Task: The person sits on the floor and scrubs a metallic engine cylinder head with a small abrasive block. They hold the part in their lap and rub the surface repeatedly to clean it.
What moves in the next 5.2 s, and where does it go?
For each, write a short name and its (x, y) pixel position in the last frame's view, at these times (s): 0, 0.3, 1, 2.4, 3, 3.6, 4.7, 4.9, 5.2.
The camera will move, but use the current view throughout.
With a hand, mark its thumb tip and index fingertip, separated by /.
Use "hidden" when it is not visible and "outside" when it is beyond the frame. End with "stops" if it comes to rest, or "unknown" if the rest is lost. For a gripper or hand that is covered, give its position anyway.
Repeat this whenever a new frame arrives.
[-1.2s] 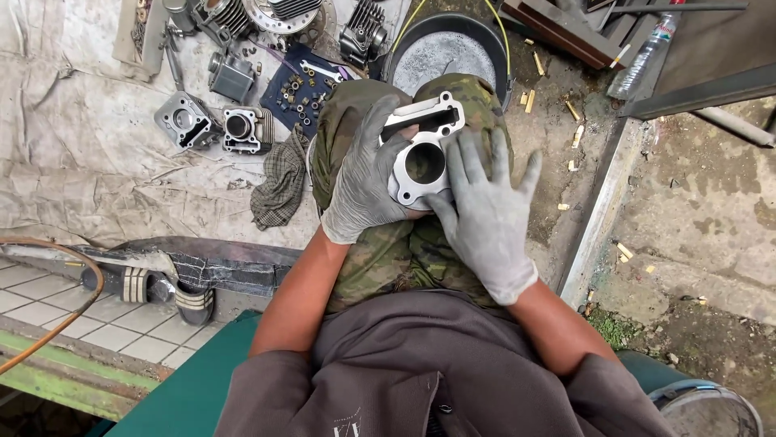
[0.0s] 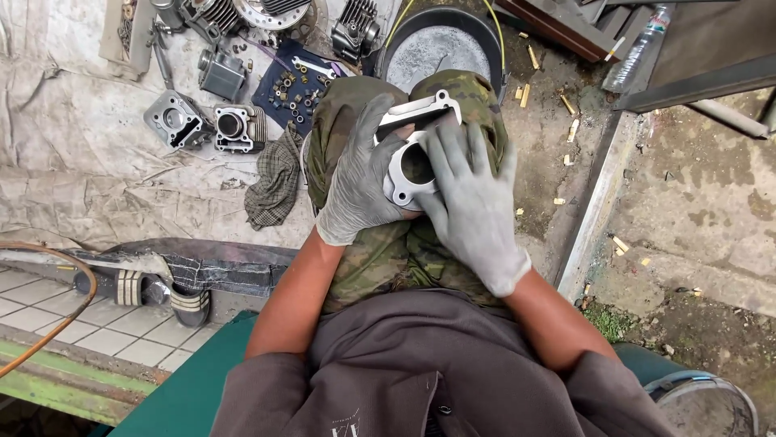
small gray abrasive pad: hidden (439, 184) (427, 168) (446, 184) (496, 185) (542, 185) (434, 188) (415, 188) (422, 191)
left hand: (441, 214)/(414, 125) (437, 213)/(416, 127) (434, 220)/(415, 127) (439, 216)/(417, 128) (435, 223)/(412, 124) (441, 215)/(398, 95) (430, 216)/(381, 110) (425, 195)/(377, 109) (426, 196)/(375, 113)
right hand: (416, 199)/(430, 145) (418, 240)/(434, 184) (411, 222)/(429, 164) (418, 248)/(437, 189) (415, 182)/(434, 122) (548, 201)/(550, 194) (386, 215)/(398, 162) (388, 233)/(397, 186) (378, 218)/(390, 162)

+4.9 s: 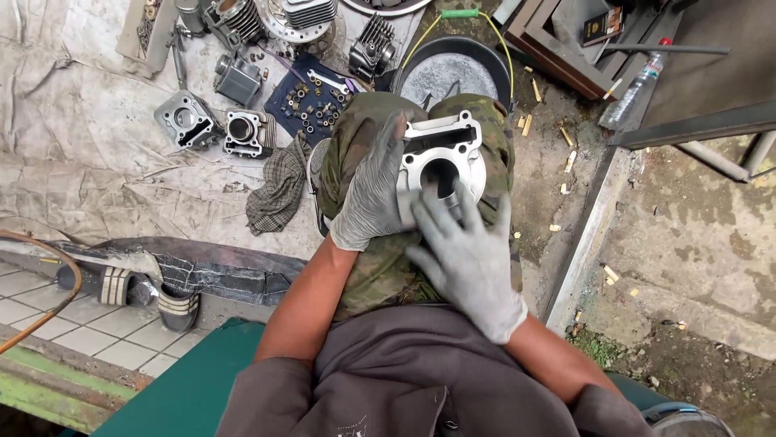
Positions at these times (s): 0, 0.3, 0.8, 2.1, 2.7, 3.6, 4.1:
small gray abrasive pad: (434, 200) (439, 203) (446, 208) (437, 208) (427, 211) (427, 215) (426, 218)
left hand: (442, 208)/(404, 122) (442, 210)/(402, 126) (450, 215)/(392, 113) (455, 229)/(402, 113) (450, 199)/(406, 115) (433, 193)/(403, 121) (452, 203)/(405, 116)
right hand: (404, 243)/(416, 197) (396, 227)/(412, 173) (427, 255)/(439, 203) (440, 239)/(451, 192) (410, 257)/(427, 199) (406, 266)/(422, 199) (413, 258)/(431, 200)

